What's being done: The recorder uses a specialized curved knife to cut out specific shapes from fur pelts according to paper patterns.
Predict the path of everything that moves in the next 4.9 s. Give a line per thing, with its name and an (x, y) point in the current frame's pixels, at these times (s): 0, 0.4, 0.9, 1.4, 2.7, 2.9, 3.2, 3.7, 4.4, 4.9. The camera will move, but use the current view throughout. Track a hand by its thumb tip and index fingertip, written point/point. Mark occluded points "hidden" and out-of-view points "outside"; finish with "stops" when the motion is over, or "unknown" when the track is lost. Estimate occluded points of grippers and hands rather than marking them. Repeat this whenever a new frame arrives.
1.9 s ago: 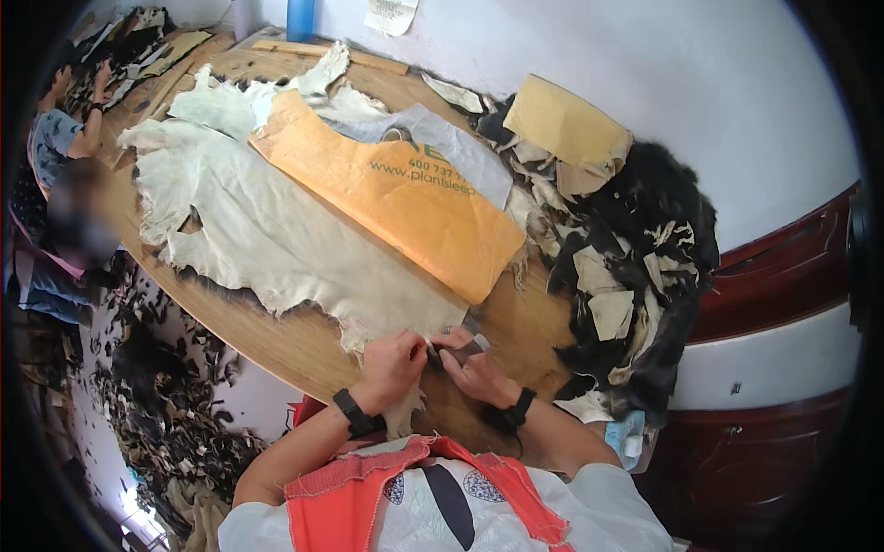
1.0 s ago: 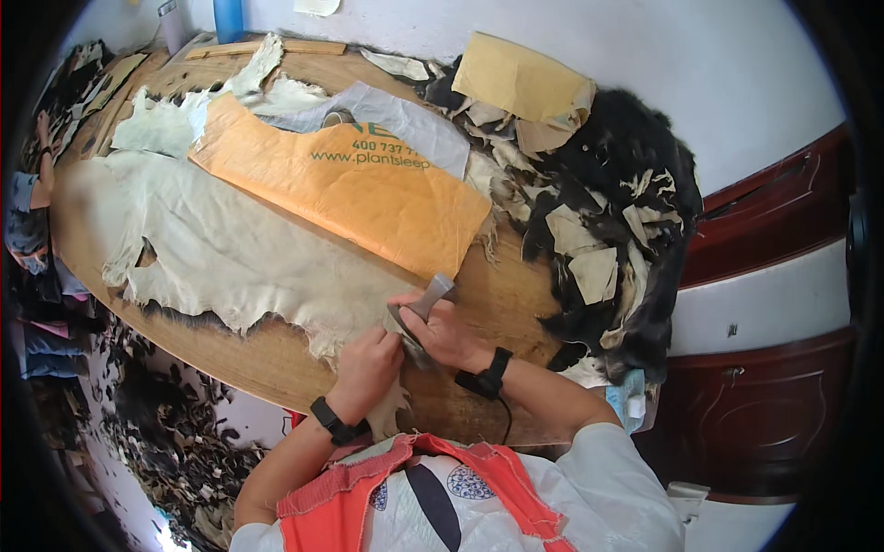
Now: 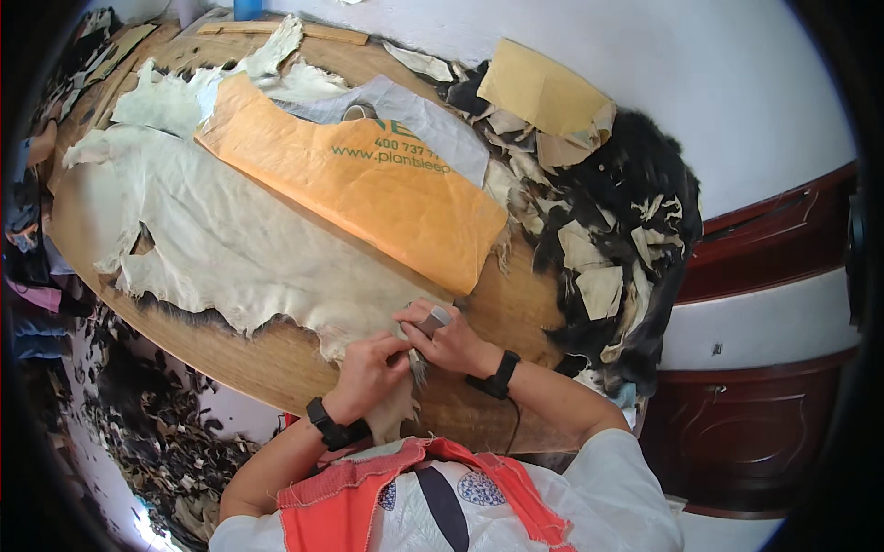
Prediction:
metal fur-cutting knife: (432, 322) (389, 265) (303, 195) (313, 197) (220, 138) (208, 133) (209, 124) (185, 113) (310, 114) (376, 119)
large cream pelt with dark fur and a hole: (256, 248) (233, 244) (195, 228) (203, 223) (161, 190) (160, 186) (162, 189) (156, 190) (179, 205) (174, 211)
left hand: (403, 356)/(406, 347) (395, 370)/(404, 361) (366, 389)/(382, 381) (290, 258)/(284, 236) (217, 243)/(222, 226) (210, 242)/(216, 226) (210, 249)/(216, 231) (176, 251)/(183, 234) (122, 210)/(124, 177) (141, 188)/(122, 140)
right hand: (407, 328)/(400, 317) (361, 277)/(354, 270) (285, 214)/(282, 209) (287, 214)/(283, 208) (205, 158)/(200, 153) (195, 152)/(194, 149) (191, 145)/(187, 143) (178, 135)/(177, 136) (295, 115)/(308, 112) (250, 272)/(277, 216)

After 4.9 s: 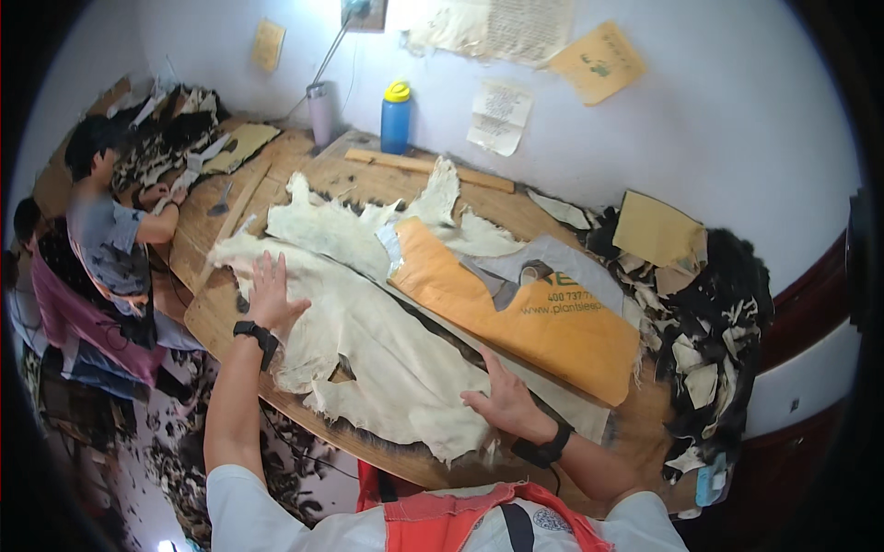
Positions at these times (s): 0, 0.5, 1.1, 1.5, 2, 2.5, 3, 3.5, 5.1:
metal fur-cutting knife: (533, 265) (533, 265) (533, 265) (533, 265) (533, 265) (533, 265) hidden hidden (524, 308)
large cream pelt with dark fur and a hole: (376, 345) (496, 442) (485, 436) (464, 444) (460, 415) (456, 406) (460, 410) (493, 427) (477, 415)
left hand: (304, 306)/(280, 255) (390, 396)/(384, 359) (353, 342)/(354, 330) (324, 372)/(326, 368) (368, 304)/(361, 300) (369, 286)/(358, 284) (398, 364)/(421, 324) (406, 374)/(413, 319) (395, 370)/(395, 323)
right hand: (466, 402)/(482, 357) (620, 477)/(626, 474) (508, 462)/(525, 427) (516, 461)/(533, 423) (512, 455)/(528, 420) (472, 445)/(501, 404) (473, 443)/(501, 402) (548, 459)/(585, 438) (523, 324)/(525, 318)

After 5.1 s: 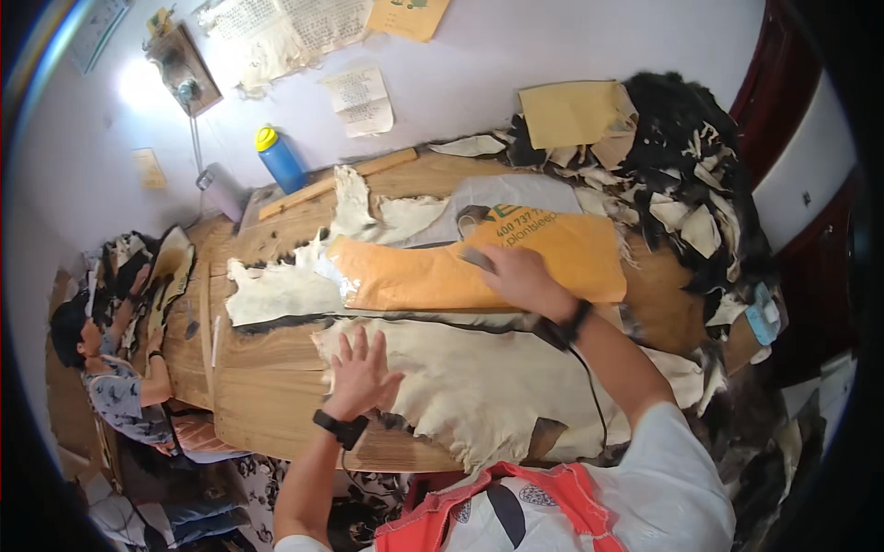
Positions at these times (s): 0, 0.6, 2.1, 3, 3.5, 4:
metal fur-cutting knife: (478, 258) (669, 327) (461, 401) (457, 399) (462, 384) (454, 403)
large cream pelt with dark fur and a hole: (490, 379) (489, 380) (519, 337) (517, 342) stops
left hand: (400, 376)/(377, 334) (354, 363)/(349, 357) (421, 391)/(421, 392) (427, 391)/(426, 389) (426, 390)/(427, 387) (433, 385)/(433, 383)
right hand: (486, 273)/(486, 266) (654, 334)/(668, 331) (441, 396)/(443, 387) (441, 393)/(443, 386) (444, 379)/(444, 376) (438, 395)/(441, 389)

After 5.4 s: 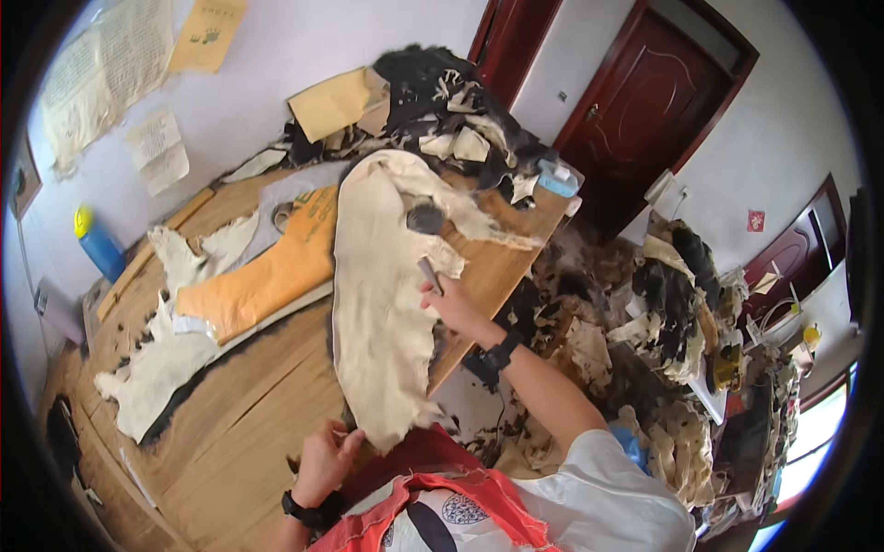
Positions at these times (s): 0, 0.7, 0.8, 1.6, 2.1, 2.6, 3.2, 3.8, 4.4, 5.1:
metal fur-cutting knife: (430, 275) (413, 160) (426, 158) (485, 198) (458, 200) stops
large cream pelt with dark fur and a hole: (384, 276) (376, 280) (375, 286) (396, 326) (370, 343) (363, 351) (375, 339) (348, 360) (352, 352) (362, 385)
orange and white garment pattern sheet: (269, 276) (269, 276) (269, 276) (269, 276) (269, 276) (269, 276) (269, 276) (269, 276) (269, 276) (307, 255)
left hand: (358, 437)/(345, 437) (340, 445)/(341, 448) (329, 455)/(332, 457) (229, 377)/(205, 373) (220, 408)/(204, 396) (234, 379)/(227, 391) (311, 386)/(261, 356) (233, 381)/(223, 371) (224, 366)/(201, 373) (274, 380)/(245, 373)
right hand: (426, 293)/(422, 288) (413, 167)/(416, 164) (424, 166)/(430, 165) (486, 208)/(486, 201) (426, 249)/(415, 239) (427, 285)/(434, 282) (445, 255)/(454, 254) (378, 350)/(330, 328) (333, 333)/(295, 310) (371, 197)/(368, 191)

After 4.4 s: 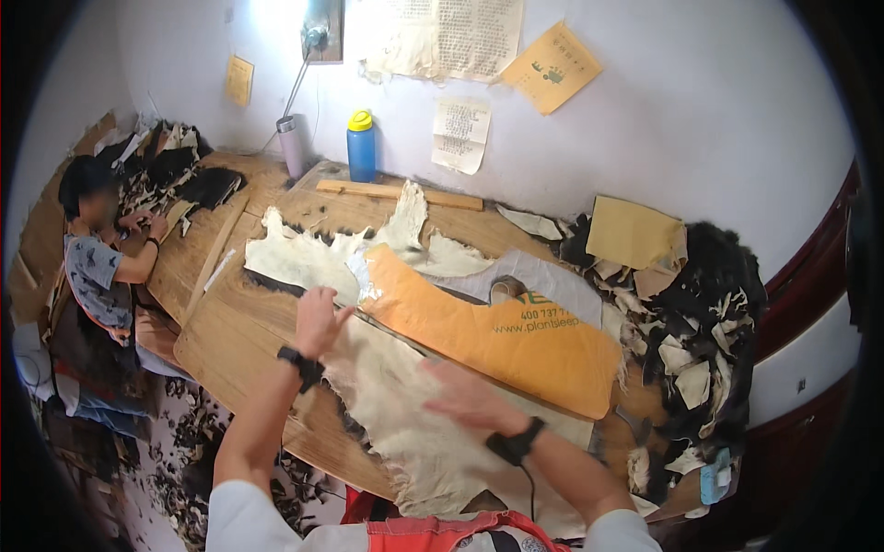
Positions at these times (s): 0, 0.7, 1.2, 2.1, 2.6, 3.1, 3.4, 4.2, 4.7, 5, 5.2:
large cream pelt with dark fur and a hole: (435, 421) (407, 442) (407, 442) (407, 442) (406, 461) (398, 456) (389, 457) (468, 441) stops
orange and white garment pattern sheet: (495, 331) (499, 334) (465, 383) (478, 375) (499, 385) (499, 385) (499, 385) (499, 393) (510, 342) (495, 337) (517, 334)
left hand: (356, 318)/(339, 300) (369, 366)/(361, 338) (327, 302)/(328, 311) (348, 303)/(342, 301) (365, 347)/(369, 310) (365, 351)/(376, 314) unknown
right hand: (435, 402)/(437, 358) (582, 356)/(587, 348) (520, 508)/(521, 494) (487, 469)/(512, 433) (597, 476)/(605, 475) (564, 480)/(585, 480) (562, 477)/(570, 482) (574, 492)/(577, 467) (615, 333)/(614, 332) (630, 351)/(636, 349) (561, 428)/(566, 422)

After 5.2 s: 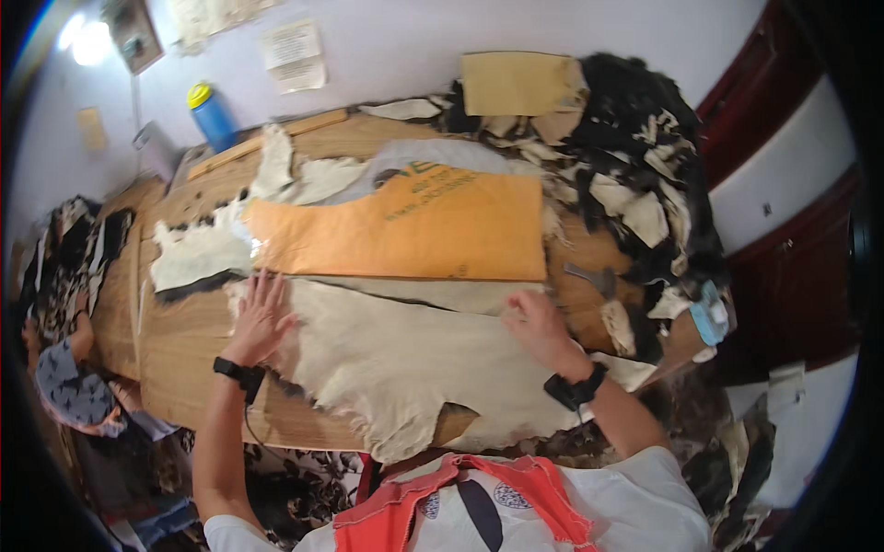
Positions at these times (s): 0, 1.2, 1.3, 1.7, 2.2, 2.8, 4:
small pale marking stick: hidden hidden hidden hidden hidden (660, 359) (574, 353)
left hand: (294, 321)/(280, 278) (269, 302)/(266, 276) (264, 322)/(272, 306) (445, 434)/(448, 422) (517, 456)/(521, 449) (439, 517)/(438, 520) (415, 533)/(415, 534)
right hand: (512, 308)/(515, 300) (653, 381)/(651, 383) (674, 385)/(671, 387) (708, 357)/(708, 357) (705, 357)/(705, 351) (670, 350)/(667, 353) (573, 358)/(573, 354)

